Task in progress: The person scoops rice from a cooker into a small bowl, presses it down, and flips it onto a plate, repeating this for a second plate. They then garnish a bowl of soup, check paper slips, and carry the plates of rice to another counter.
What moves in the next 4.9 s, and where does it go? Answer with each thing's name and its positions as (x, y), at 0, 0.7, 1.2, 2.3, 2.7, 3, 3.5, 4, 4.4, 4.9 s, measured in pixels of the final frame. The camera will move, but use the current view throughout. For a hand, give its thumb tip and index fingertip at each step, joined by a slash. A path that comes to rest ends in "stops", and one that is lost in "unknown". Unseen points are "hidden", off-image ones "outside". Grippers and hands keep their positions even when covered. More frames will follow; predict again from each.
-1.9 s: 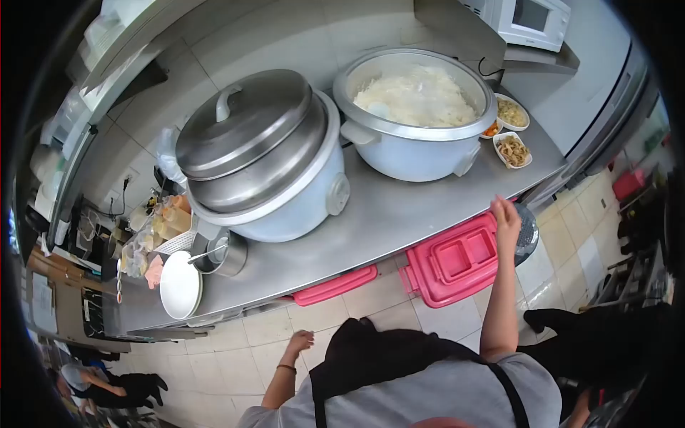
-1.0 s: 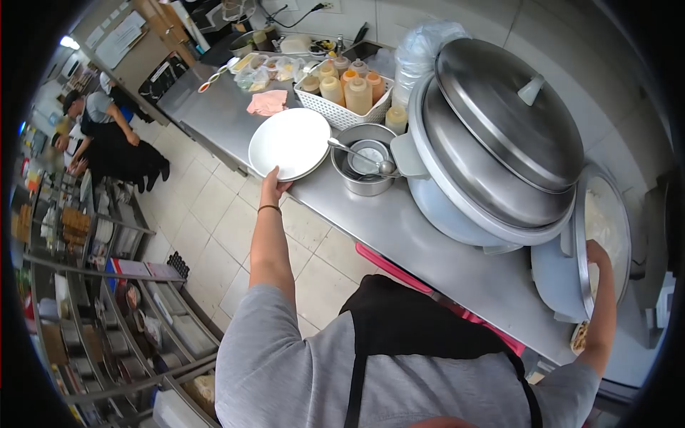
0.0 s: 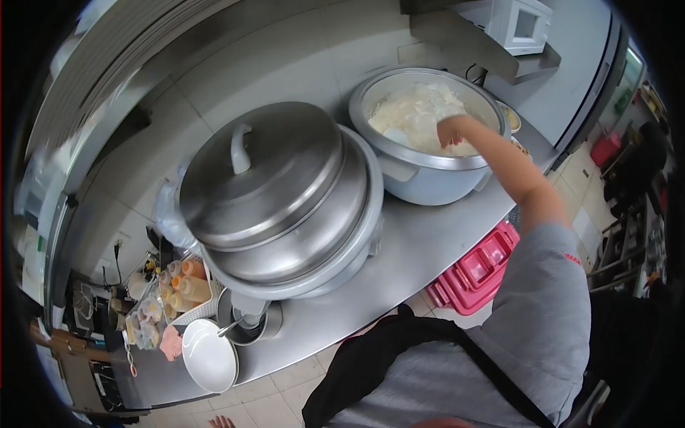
steel rice cooker lid: (262, 171) (262, 171) (262, 171) (412, 100) (424, 111) (427, 115) (447, 141) stops
steel rice cooker lid: (294, 235) (294, 235) (294, 235) (290, 201) (289, 196) (279, 145) (405, 96) (413, 99) (404, 97) (404, 97)
pale blue rice paddle: (398, 137) (395, 139) (404, 118) (394, 69) (409, 87) (409, 87) (501, 101) (516, 129) (458, 112) (241, 339)
left hand: (206, 419)/(210, 417) (183, 330)/(187, 327) (190, 368)/(192, 364) (275, 161)/(245, 154) (246, 161)/(227, 145) (236, 101)/(224, 94) (393, 59)/(385, 51) (400, 69)/(391, 56) (380, 84)/(370, 71) (163, 321)/(162, 314)
right hand: (444, 149)/(449, 144) (409, 147)/(418, 146) (423, 107)/(426, 100) (428, 64)/(416, 57) (440, 81)/(432, 75) (438, 86)/(427, 72) (514, 122)/(515, 118) (529, 151)/(529, 146) (485, 134)/(481, 122) (250, 338)/(250, 335)

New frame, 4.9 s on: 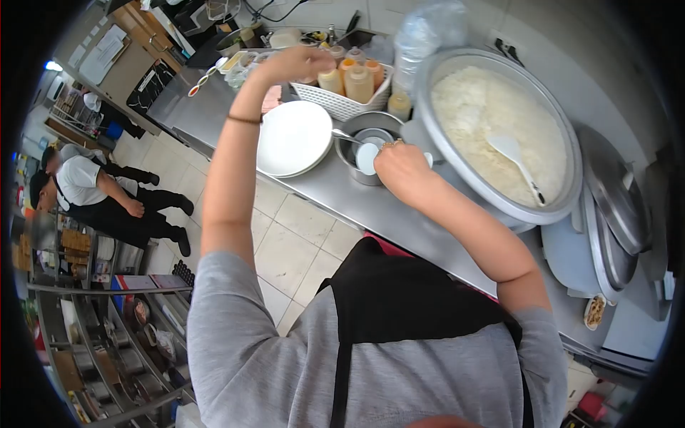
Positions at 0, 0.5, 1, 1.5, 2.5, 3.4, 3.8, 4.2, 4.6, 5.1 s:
white rice paddle with black-tipped handle: (511, 154) (511, 154) (506, 143) (510, 111) (472, 121) (508, 175) (534, 82) (529, 103) (493, 139) (515, 118)
small metal bowl: (371, 142) (371, 142) (384, 138) (379, 130) (372, 113) (457, 81) (503, 113) (480, 78) (475, 74) (464, 74)
left hand: (333, 67)/(333, 63) (274, 126)/(268, 121) (387, 137)/(393, 141) (374, 120)/(385, 114) (355, 114)/(364, 115) (444, 81)/(439, 73) (494, 103)/(495, 111) (467, 70)/(470, 76) (461, 66)/(465, 73) (450, 68)/(455, 73)
right hand: (390, 168)/(390, 165) (439, 116)/(434, 109) (520, 161)/(523, 153) (533, 121)/(533, 114) (484, 127)/(491, 130) (528, 179)/(524, 179) (545, 91)/(547, 94) (532, 110)/(534, 112) (509, 140)/(510, 139) (512, 127)/(512, 128)

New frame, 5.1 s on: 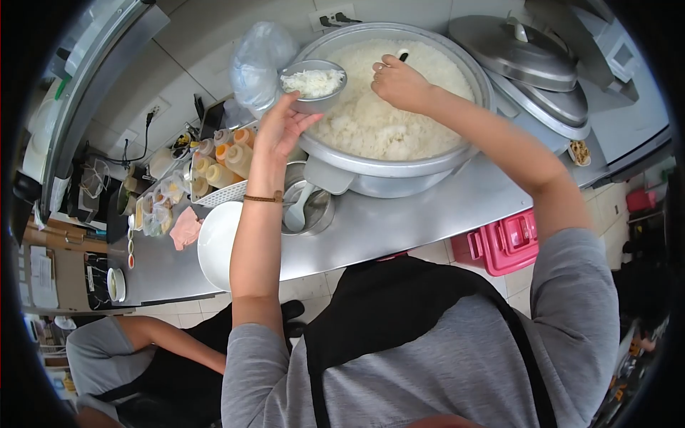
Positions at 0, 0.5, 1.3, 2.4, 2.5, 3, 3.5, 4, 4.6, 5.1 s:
white rice paddle with black-tipped handle: (385, 80) (405, 133) (386, 41) (360, 45) (352, 51) (358, 46) (359, 42) (381, 45) (354, 53) (357, 28)
small metal bowl: (312, 86) (317, 85) (357, 87) (350, 64) (348, 65) (351, 71) (352, 70) (350, 73) (326, 61) (288, 86)
left hand: (296, 93)/(305, 91) (298, 92)/(307, 91) (342, 91)/(338, 92) (335, 81)/(342, 77) (334, 79)/(342, 77) (332, 81)/(336, 79) (328, 80)/(337, 80) (331, 87)/(337, 88) (333, 75)/(317, 76) (287, 108)/(283, 100)
right hand: (389, 89)/(390, 89) (412, 135)/(419, 129) (411, 45)/(408, 45) (401, 73)/(380, 47) (398, 77)/(372, 50) (415, 58)/(372, 51) (418, 56)/(375, 51) (409, 67)/(382, 49) (381, 75)/(369, 58) (390, 56)/(382, 40)

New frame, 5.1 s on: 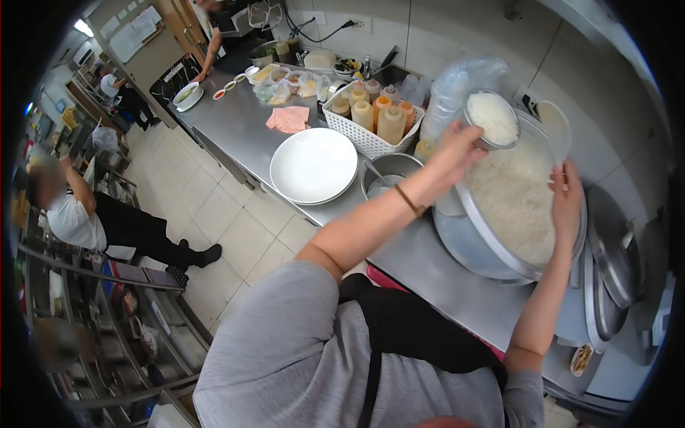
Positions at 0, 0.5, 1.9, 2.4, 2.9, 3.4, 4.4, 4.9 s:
white rice paddle with black-tipped handle: (554, 134) (363, 130) (297, 151) (292, 150) (302, 155) (395, 172) (364, 168) (364, 168)
small metal bowl: (491, 120) (316, 163) (316, 165) (317, 165) (321, 166) (315, 160) (262, 161) (311, 155)
small metal tongs: (375, 171) (375, 171) (375, 171) (375, 171) (375, 171) (375, 171) (303, 151) (294, 140)
left hand: (479, 131)/(477, 123) (298, 165)/(304, 165) (300, 146)/(309, 162) (297, 156)/(308, 162) (298, 159)/(308, 162) (309, 174)/(309, 154) (251, 168)/(253, 167) (281, 162)/(295, 158)
right hand: (555, 171)/(559, 156) (392, 167)/(399, 154) (316, 164)/(320, 160) (309, 167)/(315, 163) (324, 161)/(332, 163) (413, 190)/(418, 183) (300, 157)/(305, 153) (324, 144)/(330, 140)

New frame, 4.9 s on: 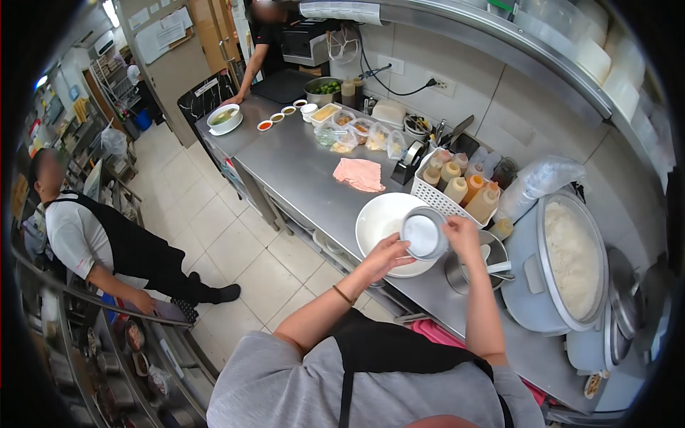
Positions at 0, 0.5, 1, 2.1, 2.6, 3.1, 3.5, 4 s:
small metal bowl: (424, 233) (488, 256) stops
small metal tongs: (388, 207) (378, 192) (368, 178) hidden (336, 130) (330, 135) (339, 137) (308, 109)
left hand: (407, 242)/(413, 237) (357, 272)/(359, 264) (226, 341)/(225, 345) (271, 147)/(276, 139) (242, 149)/(243, 149) (317, 127)/(321, 132) (316, 124)/(317, 130) (238, 136)/(246, 140)
right hand: (445, 227)/(447, 222) (505, 245)/(506, 246) (371, 179)/(372, 183) (317, 121)/(317, 122) (342, 127)/(342, 128) (334, 134)/(333, 133) (345, 137)/(344, 134) (311, 105)/(312, 107)

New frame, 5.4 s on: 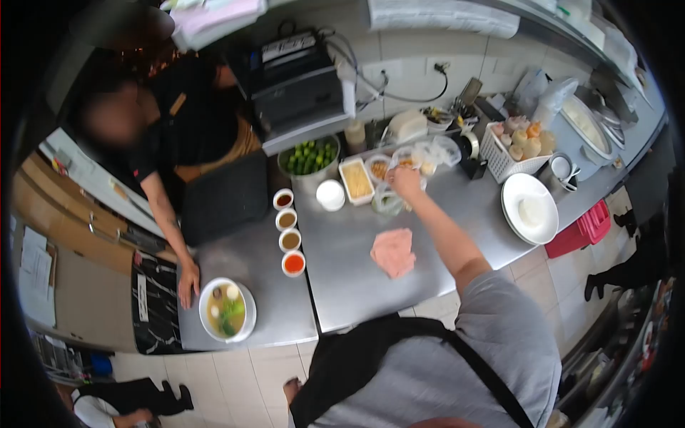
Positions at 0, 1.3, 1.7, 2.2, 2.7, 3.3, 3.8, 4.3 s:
pink cloth: (393, 253) (393, 253) (393, 253) (393, 253) (393, 253) (374, 260) (393, 301) (457, 245)
left hand: (300, 379)/(299, 379) (316, 392)/(314, 394) (310, 392)/(310, 393) (324, 419)/(324, 420) (316, 412)/(315, 410) (297, 385)/(298, 387) (336, 359)/(332, 358) (377, 378)/(374, 375)
right hand: (393, 179)/(391, 180) (383, 163)/(378, 161) (342, 175)/(341, 171) (221, 303)/(219, 301) (247, 300)/(231, 292) (369, 279)/(372, 275) (401, 316)/(403, 301) (418, 333)/(415, 329)

